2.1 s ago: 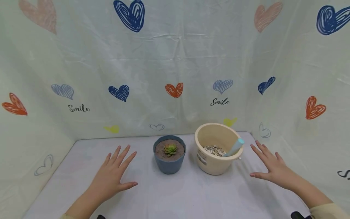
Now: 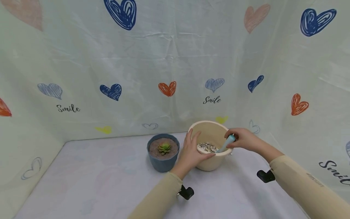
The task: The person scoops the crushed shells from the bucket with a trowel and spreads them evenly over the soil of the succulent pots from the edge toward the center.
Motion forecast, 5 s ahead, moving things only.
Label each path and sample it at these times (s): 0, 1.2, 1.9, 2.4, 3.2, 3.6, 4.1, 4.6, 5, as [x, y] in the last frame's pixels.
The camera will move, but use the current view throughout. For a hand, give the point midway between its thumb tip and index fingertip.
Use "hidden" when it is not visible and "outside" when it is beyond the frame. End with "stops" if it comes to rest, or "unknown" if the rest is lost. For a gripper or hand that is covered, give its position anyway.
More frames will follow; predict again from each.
light blue trowel: [224, 147] [221, 139] [220, 135] [217, 134] [212, 135] [212, 138] [211, 143] stops
right hand: [225, 144] [226, 132] [225, 131] [222, 130] [217, 129] [217, 132] [217, 136] [216, 138] [214, 140]

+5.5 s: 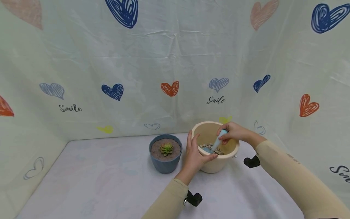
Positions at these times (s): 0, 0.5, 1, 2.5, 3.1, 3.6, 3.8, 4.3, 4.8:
light blue trowel: [214, 147] [216, 146] [217, 144] [220, 143] [221, 141] [224, 139] [223, 138] [213, 136] [198, 137]
left hand: [207, 144] [207, 144] [207, 144] [207, 145] [199, 142] unknown
right hand: [217, 139] [221, 137] [225, 135] [234, 136] [236, 136] [241, 135] [241, 133] [231, 131] [214, 131]

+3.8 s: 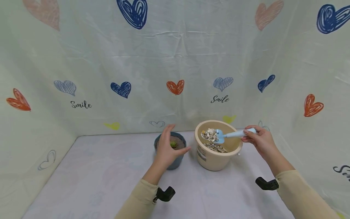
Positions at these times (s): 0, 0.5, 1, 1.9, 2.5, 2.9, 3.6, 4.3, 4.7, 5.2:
light blue trowel: [226, 136] [216, 134] [202, 135] [187, 139] [183, 141] [181, 141] [181, 143] [181, 144] stops
blue pot with succulent: [170, 151] [170, 151] [170, 151] [170, 152] [171, 153] [171, 153] [171, 153] [172, 155] [172, 157] [173, 159]
left hand: [181, 136] [167, 139] [161, 146] [163, 149] [164, 151] [162, 149] [163, 148] [164, 151] [164, 153] [164, 156]
right hand: [245, 131] [235, 129] [218, 129] [200, 133] [195, 134] [193, 133] [191, 134] [191, 135] [189, 134] [187, 133]

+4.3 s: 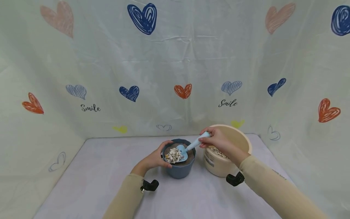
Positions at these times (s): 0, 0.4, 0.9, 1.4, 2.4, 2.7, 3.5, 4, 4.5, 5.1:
left hand: [171, 154] [171, 157] [171, 159] [172, 162] [173, 163] unknown
right hand: [198, 139] [197, 138] [195, 137] [193, 137] [192, 135] [193, 135] [194, 134] [194, 133] stops

